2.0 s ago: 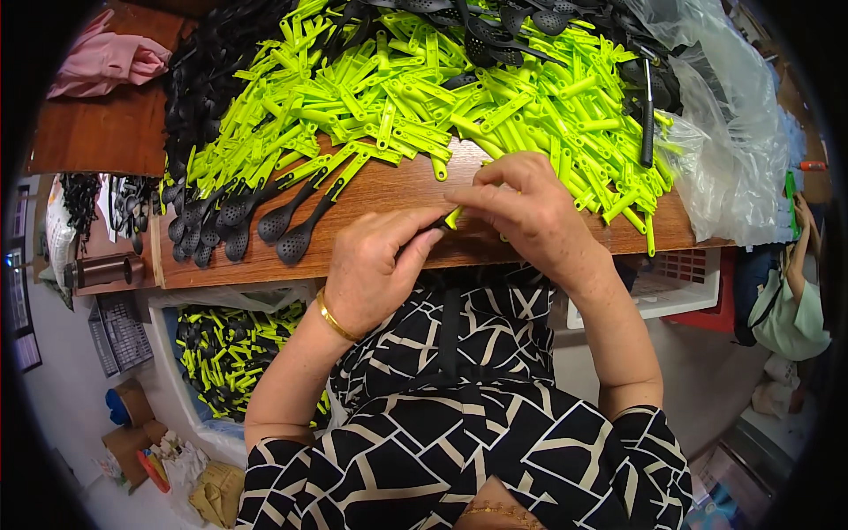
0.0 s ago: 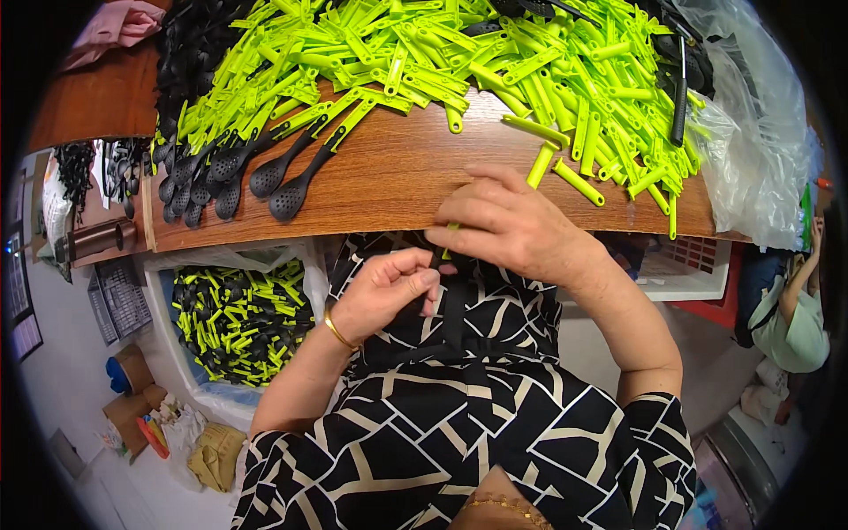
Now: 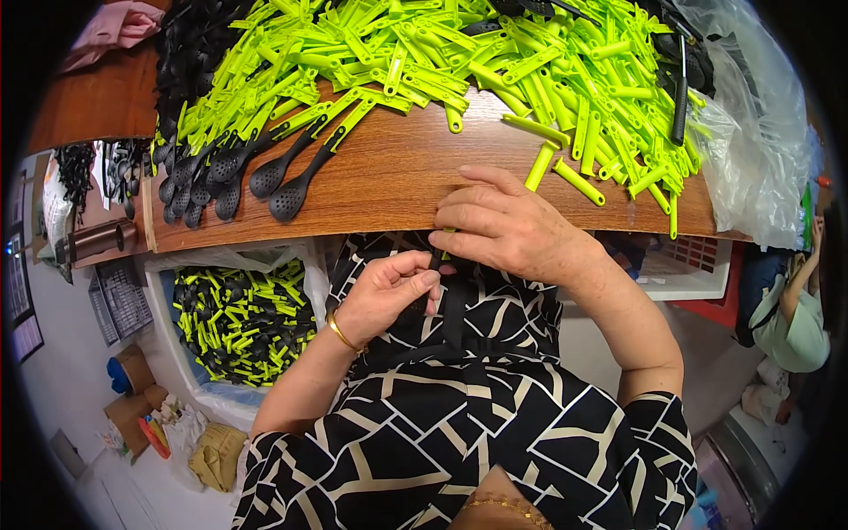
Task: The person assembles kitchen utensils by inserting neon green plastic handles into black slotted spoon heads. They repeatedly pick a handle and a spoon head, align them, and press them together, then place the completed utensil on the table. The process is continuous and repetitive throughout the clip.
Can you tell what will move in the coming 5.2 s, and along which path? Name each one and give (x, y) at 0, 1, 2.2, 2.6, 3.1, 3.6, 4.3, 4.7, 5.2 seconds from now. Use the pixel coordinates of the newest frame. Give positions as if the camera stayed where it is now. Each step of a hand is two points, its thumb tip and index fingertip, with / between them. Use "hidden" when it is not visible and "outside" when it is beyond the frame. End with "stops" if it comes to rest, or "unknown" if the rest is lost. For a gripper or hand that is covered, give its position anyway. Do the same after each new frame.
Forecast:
neon green handle: (447, 240) (438, 198) hidden hidden hidden hidden hidden hidden hidden
black slotted spoon: hidden hidden (569, 8) (472, 162) (473, 183) (470, 226) (462, 265) (460, 260) (424, 225)
neon green handle: hidden hidden (557, 130) (544, 166) (536, 185) (506, 211) (469, 208) (476, 211) hidden
left hand: (435, 275)/(449, 272) (434, 238)/(445, 233) (554, 23)/(564, 8) (483, 167)/(496, 141) (479, 190)/(498, 163) (475, 235)/(480, 211) (463, 251)/(471, 244) (459, 248)/(470, 244) (434, 76)/(439, 43)
right hand: (465, 251)/(443, 237) (439, 231)/(423, 185) (553, 136)/(560, 120) (551, 172)/(551, 155) (538, 194)/(539, 178) (521, 211)/(512, 200) (459, 239)/(457, 187) (476, 240)/(472, 175) (580, 132)/(572, 112)

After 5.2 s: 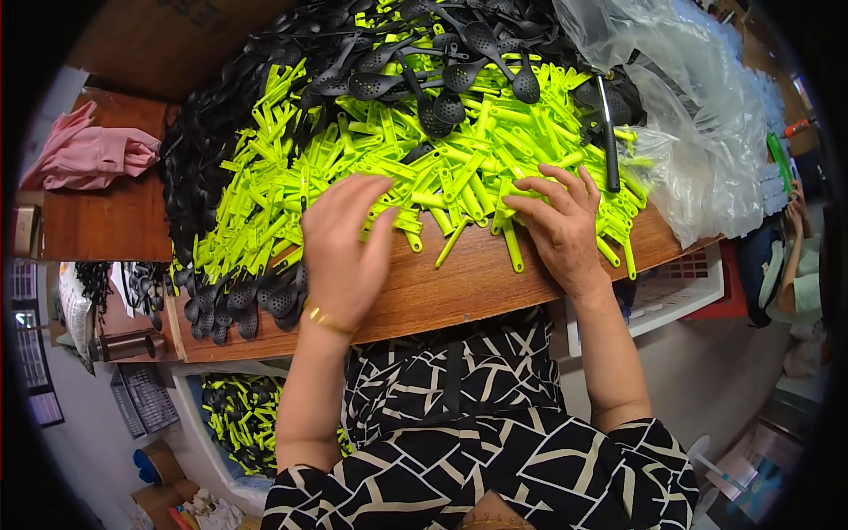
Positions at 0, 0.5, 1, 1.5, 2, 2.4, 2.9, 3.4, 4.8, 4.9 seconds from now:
black slotted spoon: (405, 323) (355, 294) (304, 262) stops
black slotted spoon: hidden hidden (439, 212) (444, 244) (453, 259) (454, 263) (445, 286) (436, 293) (431, 318) (428, 327)
neon green handle: hidden (523, 206) (528, 227) (505, 235) (513, 243) (507, 247) (495, 262) (486, 276) (471, 292) (464, 303)
left hand: (388, 212)/(385, 183) (471, 72)/(467, 60) (441, 225)/(450, 193) (439, 263)/(456, 230) (446, 275)/(466, 244) (443, 280)/(464, 250) (440, 300)/(461, 270) (429, 308)/(447, 277) (426, 333)/(442, 302) (426, 341)/(441, 310)
right hand: (524, 215)/(512, 201) (526, 216)/(518, 192) (530, 221)/(525, 210) (517, 244)/(509, 232) (518, 246)/(516, 230) (512, 249)/(514, 235) (504, 261)/(505, 249) (499, 274)/(498, 266) (476, 293)/(472, 278) (473, 306)/(466, 293)

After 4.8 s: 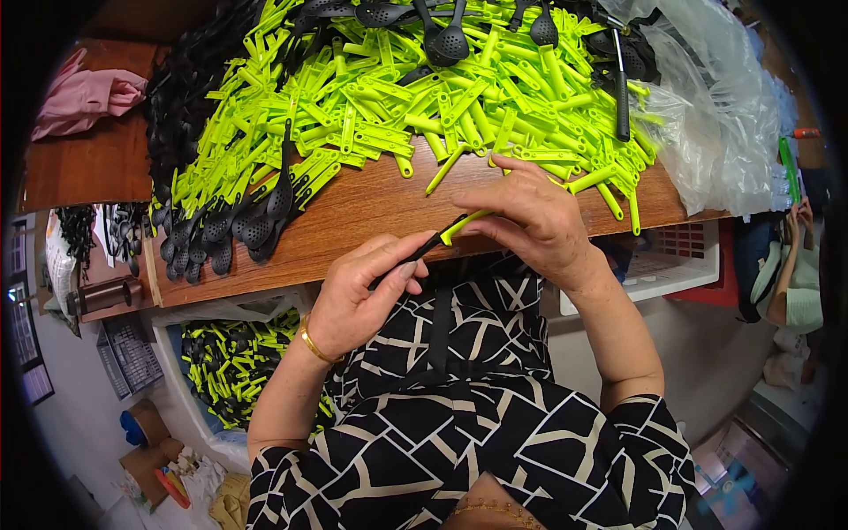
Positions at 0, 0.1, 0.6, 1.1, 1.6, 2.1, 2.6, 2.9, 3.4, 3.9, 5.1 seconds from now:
black slotted spoon: (416, 253) (413, 264) (428, 279) (432, 295) (319, 216) (278, 193) (278, 193) (278, 193) (278, 193) (278, 193) hidden
neon green handle: (464, 224) (454, 236) (429, 226) (417, 245) (337, 179) hidden hidden hidden hidden hidden hidden
black slotted spoon: (450, 40) (450, 40) (450, 40) (450, 40) (450, 40) (447, 48) (443, 56) (432, 187) (443, 208) (412, 288) (278, 229)
neon green handle: hidden hidden hidden hidden hidden (512, 155) (507, 159) (490, 184) (467, 198) (426, 251) (309, 184)
left hand: (410, 268)/(430, 234) (409, 278)/(427, 245) (428, 282)/(437, 281) (433, 281)/(442, 272) (326, 220)/(325, 204) (481, 35)/(463, 8) (458, 60)/(460, 38) (437, 197)/(450, 174) (439, 219)/(453, 197) (410, 297)/(418, 289) (294, 220)/(282, 194)
right hand: (468, 226)/(466, 207) (465, 241)/(458, 224) (445, 254)/(425, 244) (421, 277)/(405, 207) (514, 182)/(530, 163) (501, 163)/(509, 149) (507, 165)/(510, 149) (499, 183)/(492, 172) (489, 193)/(475, 188) (435, 277)/(421, 277) (483, 165)/(462, 146)

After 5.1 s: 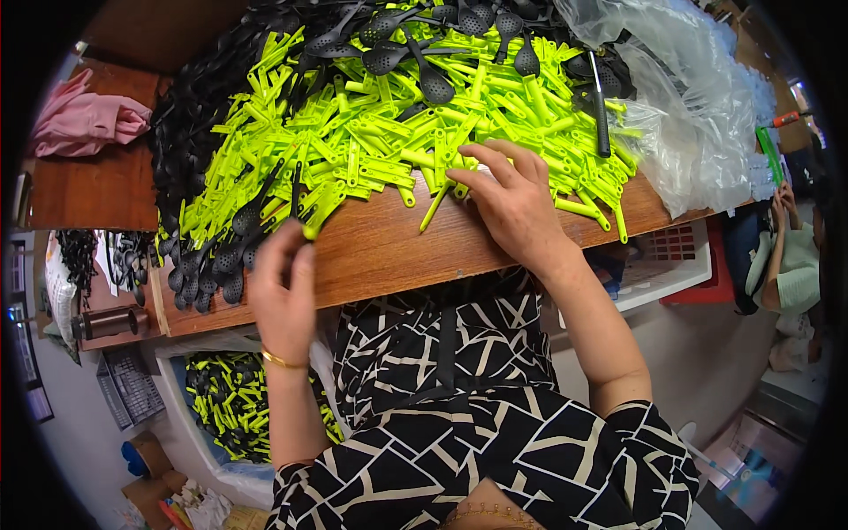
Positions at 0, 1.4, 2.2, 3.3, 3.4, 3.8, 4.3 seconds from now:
black slotted spoon: (431, 79) (433, 184) (431, 219) (428, 305) (420, 319) (419, 301) (418, 310)
neon green handle: hidden (502, 173) (478, 199) (440, 287) (428, 294) (417, 265) (412, 268)
left hand: (306, 250)/(293, 226) (438, 196)/(441, 182) (437, 219)/(440, 202) (416, 312)/(431, 302) (413, 328)/(422, 322) (422, 305)/(428, 296) (420, 303)/(425, 295)
right hand: (478, 192)/(459, 175) (509, 184)/(512, 160) (491, 205)/(491, 188) (469, 287)/(443, 279) (453, 299)/(429, 296) (430, 294)/(417, 276) (412, 300)/(392, 231)

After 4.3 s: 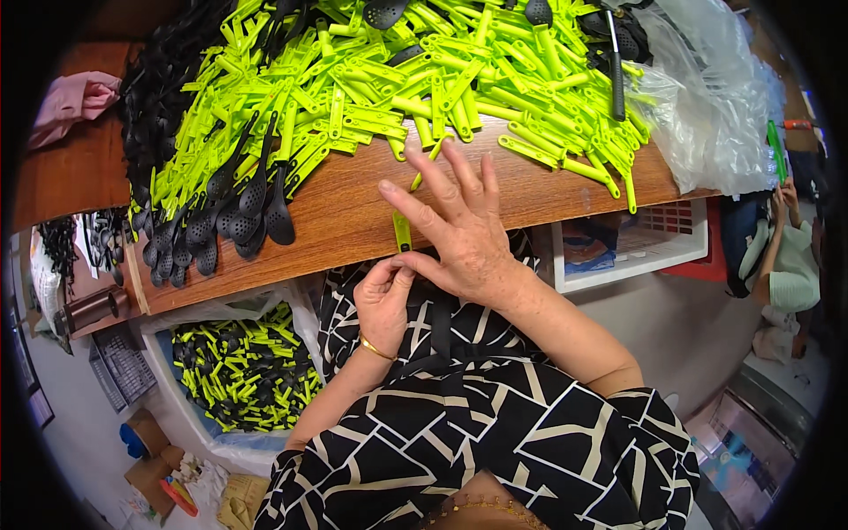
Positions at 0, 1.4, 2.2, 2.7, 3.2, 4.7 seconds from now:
black slotted spoon: (408, 273) hidden (320, 202) stops
neon green handle: (401, 229) hidden (296, 123) stops
black slotted spoon: (386, 11) (427, 41) (427, 203) (435, 247) (406, 269) hidden
neon green handle: hidden (523, 156) (504, 181) (471, 222) (399, 225) hidden
left hand: (410, 266)/(415, 257) (422, 51)/(422, 51) (435, 208)/(431, 192) (439, 260)/(446, 228) (403, 270)/(414, 265) (545, 34)/(538, 15)
right hand: (402, 263)/(379, 189) (512, 160)/(529, 141) (491, 188)/(503, 168) (480, 228)/(471, 205) (418, 250)/(404, 241) (535, 168)/(547, 153)

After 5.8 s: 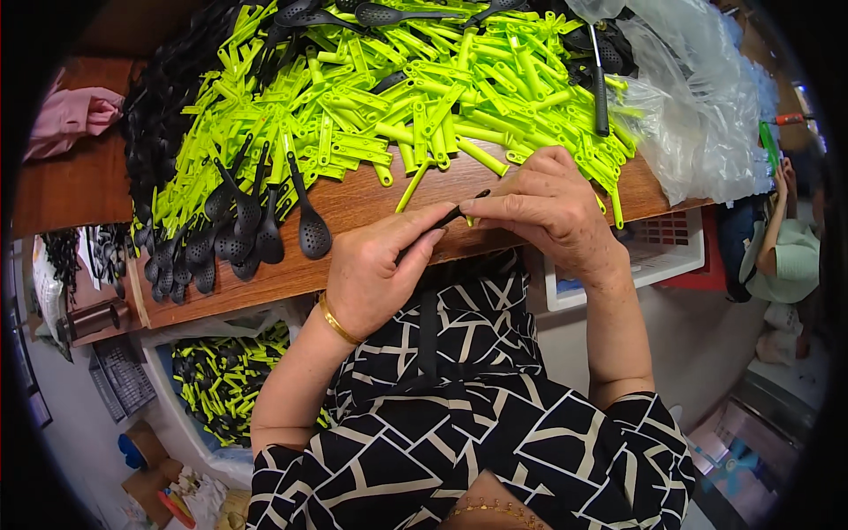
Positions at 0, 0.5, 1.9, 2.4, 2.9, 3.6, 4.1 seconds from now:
black slotted spoon: (440, 221) (438, 282) (383, 325) hidden hidden hidden hidden
neon green handle: (477, 216) (461, 263) (393, 258) hidden hidden hidden hidden
black slotted spoon: (388, 15) (388, 15) (388, 15) (388, 15) (432, 2) (402, 179) (404, 223)
neon green handle: hidden hidden hidden (442, 170) (451, 156) (450, 170) (421, 214)
left hand: (431, 234)/(443, 202) (435, 292)/(445, 268) (391, 296)/(399, 279) (316, 142)/(312, 108) (435, 17)/(448, 0) (391, 192)/(404, 176) (398, 240)/(408, 213)
right hand: (496, 220)/(472, 203) (477, 255)/(464, 243) (454, 225)/(439, 191) (432, 206)/(448, 192) (457, 180)/(447, 136) (463, 176)/(451, 152) (447, 215)/(425, 199)

